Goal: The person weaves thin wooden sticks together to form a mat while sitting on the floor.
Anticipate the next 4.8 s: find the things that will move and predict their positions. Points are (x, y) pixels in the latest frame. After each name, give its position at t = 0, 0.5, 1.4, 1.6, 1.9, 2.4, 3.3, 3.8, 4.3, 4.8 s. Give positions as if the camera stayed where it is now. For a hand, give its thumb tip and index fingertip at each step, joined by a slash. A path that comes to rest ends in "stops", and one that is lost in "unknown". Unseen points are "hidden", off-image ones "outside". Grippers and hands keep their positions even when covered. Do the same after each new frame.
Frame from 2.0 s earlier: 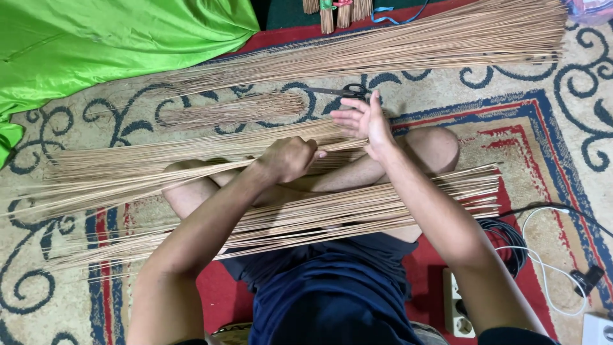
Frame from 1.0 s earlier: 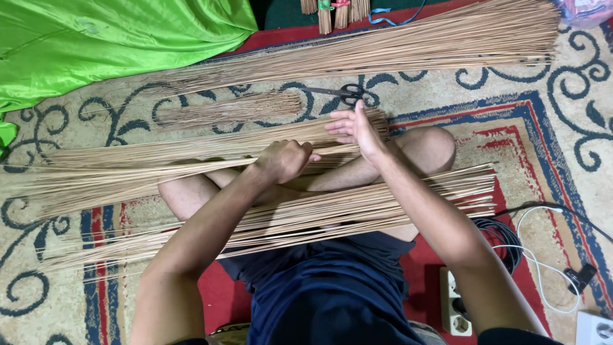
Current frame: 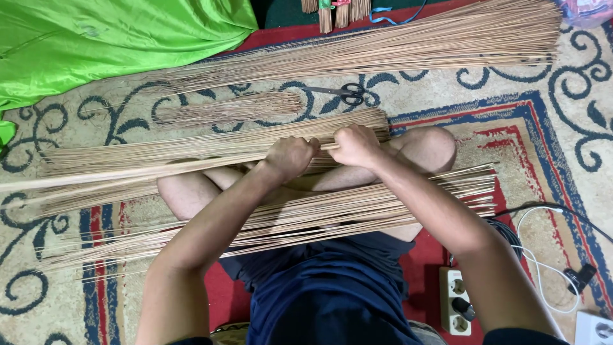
right hand: (331, 153)/(342, 150) (336, 149)/(338, 144) (332, 155)/(338, 154) (335, 152)/(341, 154) (336, 146)/(340, 145) (335, 150)/(340, 152) (330, 151)/(334, 145) (383, 88)/(346, 101) (352, 102)/(325, 122) (328, 162)/(341, 172)

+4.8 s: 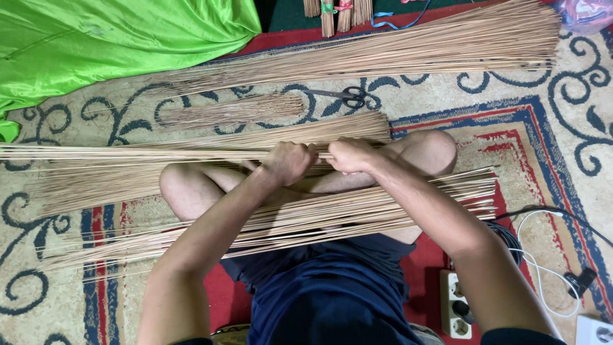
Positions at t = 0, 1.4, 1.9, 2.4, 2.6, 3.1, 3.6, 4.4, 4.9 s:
bunch of thin wooden sticks: (192, 155) (184, 176) (168, 182) (167, 181) (167, 181) (167, 181) (168, 179) (171, 175) (177, 165)
single thin wooden stick: hidden hidden hidden hidden hidden hidden hidden (224, 104) (214, 135)
left hand: (306, 163)/(304, 160) (280, 158)/(279, 159) (276, 161)/(270, 169) (266, 163)/(269, 164) (267, 163)/(270, 164) (269, 164)/(270, 164) (268, 165)/(270, 165) (271, 143)/(268, 139) (280, 132)/(277, 129)
right hand: (329, 164)/(341, 175) (347, 126)/(349, 125) (350, 144)/(349, 134) (352, 142)/(350, 135) (352, 142)/(351, 138) (354, 143)/(353, 138) (350, 141)/(350, 137) (355, 128)/(350, 129) (362, 132)/(357, 134)

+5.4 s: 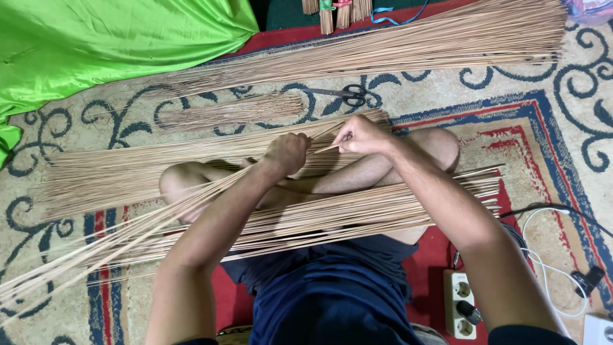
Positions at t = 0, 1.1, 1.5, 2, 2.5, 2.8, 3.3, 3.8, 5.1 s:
bunch of thin wooden sticks: (187, 204) (192, 210) (187, 206) (182, 200) (182, 170) (192, 153) (192, 159) (191, 153) (185, 155)
left hand: (303, 152)/(300, 150) (294, 141)/(289, 148) (304, 135)/(298, 147) (310, 129)/(299, 141) (308, 139)/(300, 136) (318, 153)/(314, 150) (307, 149)/(301, 149) (309, 159)/(305, 162) (305, 155)/(302, 154)
right hand: (342, 146)/(333, 146) (355, 111)/(359, 101) (346, 114)/(351, 105) (345, 112)/(350, 103) (361, 108)/(356, 108) (391, 89)/(350, 92) (401, 85)/(359, 91) (328, 173)/(335, 162) (339, 155)/(345, 153)

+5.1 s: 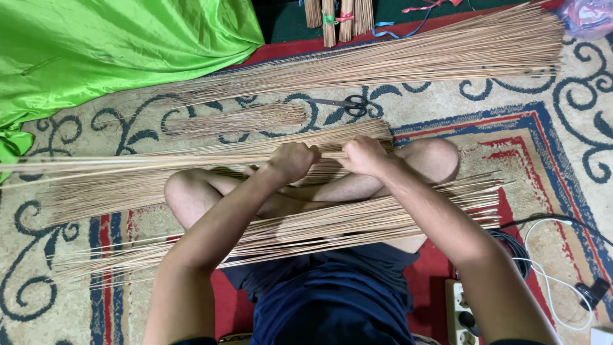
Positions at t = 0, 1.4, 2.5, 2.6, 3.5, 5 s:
bunch of thin wooden sticks: (192, 161) (199, 163) (180, 172) (178, 173) (182, 172) (185, 143)
left hand: (308, 163)/(305, 161) (310, 157)/(302, 158) (276, 173)/(274, 171) (279, 172)/(276, 172) (280, 169)/(279, 166) (296, 116)/(293, 117)
right hand: (342, 163)/(347, 161) (375, 102)/(336, 119) (361, 143)/(359, 140) (360, 145)/(359, 142) (358, 144)/(359, 137) (371, 121)/(371, 125)

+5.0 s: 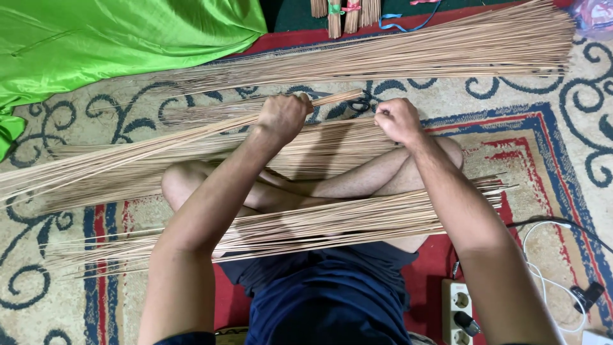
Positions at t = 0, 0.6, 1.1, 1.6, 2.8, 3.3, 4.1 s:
bunch of thin wooden sticks: (182, 137) (184, 134) (183, 179) (182, 186) (184, 173) (189, 163) (195, 164)
single thin wooden stick: (216, 134) (208, 122) (198, 155) hidden hidden hidden hidden
left hand: (298, 112)/(295, 113) (300, 111)/(299, 111) (302, 133)/(297, 134) (317, 130)/(307, 132) (313, 142)/(301, 147) (314, 157)/(302, 157) (318, 163)/(306, 162)
right hand: (374, 119)/(374, 124) (365, 119)/(361, 124) (363, 130)/(360, 122) (366, 110)/(372, 103) (374, 112)/(369, 111) (414, 89)/(371, 92) (394, 97)/(351, 102)

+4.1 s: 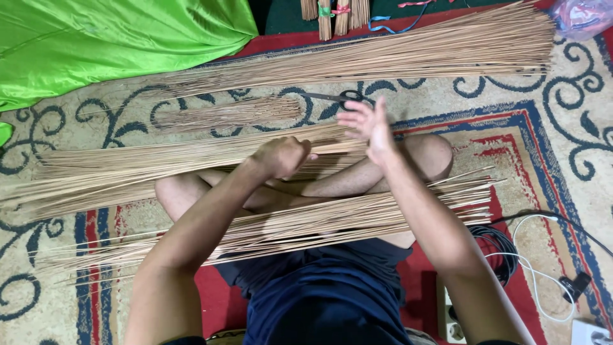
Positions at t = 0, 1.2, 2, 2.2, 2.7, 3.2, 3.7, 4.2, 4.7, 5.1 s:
bunch of thin wooden sticks: (192, 167) (189, 148) (189, 161) (189, 162) (191, 160) (189, 157) (189, 162) (189, 153) (188, 166) (188, 146)
left hand: (313, 163)/(301, 162) (303, 153)/(301, 151) (314, 160)/(303, 158) (305, 158)/(295, 157) (312, 160)/(301, 160) (307, 165)/(298, 162) (316, 161)/(305, 156) (309, 158)/(304, 156) (319, 158)/(305, 158) (307, 157)/(304, 156)
right hand: (386, 97)/(344, 103) (336, 156)/(347, 157) (378, 96)/(338, 112) (406, 85)/(365, 95) (383, 96)/(346, 107) (325, 161)/(324, 137) (338, 152)/(338, 151) (327, 160)/(330, 155) (335, 148)/(339, 146) (332, 163)/(344, 165)

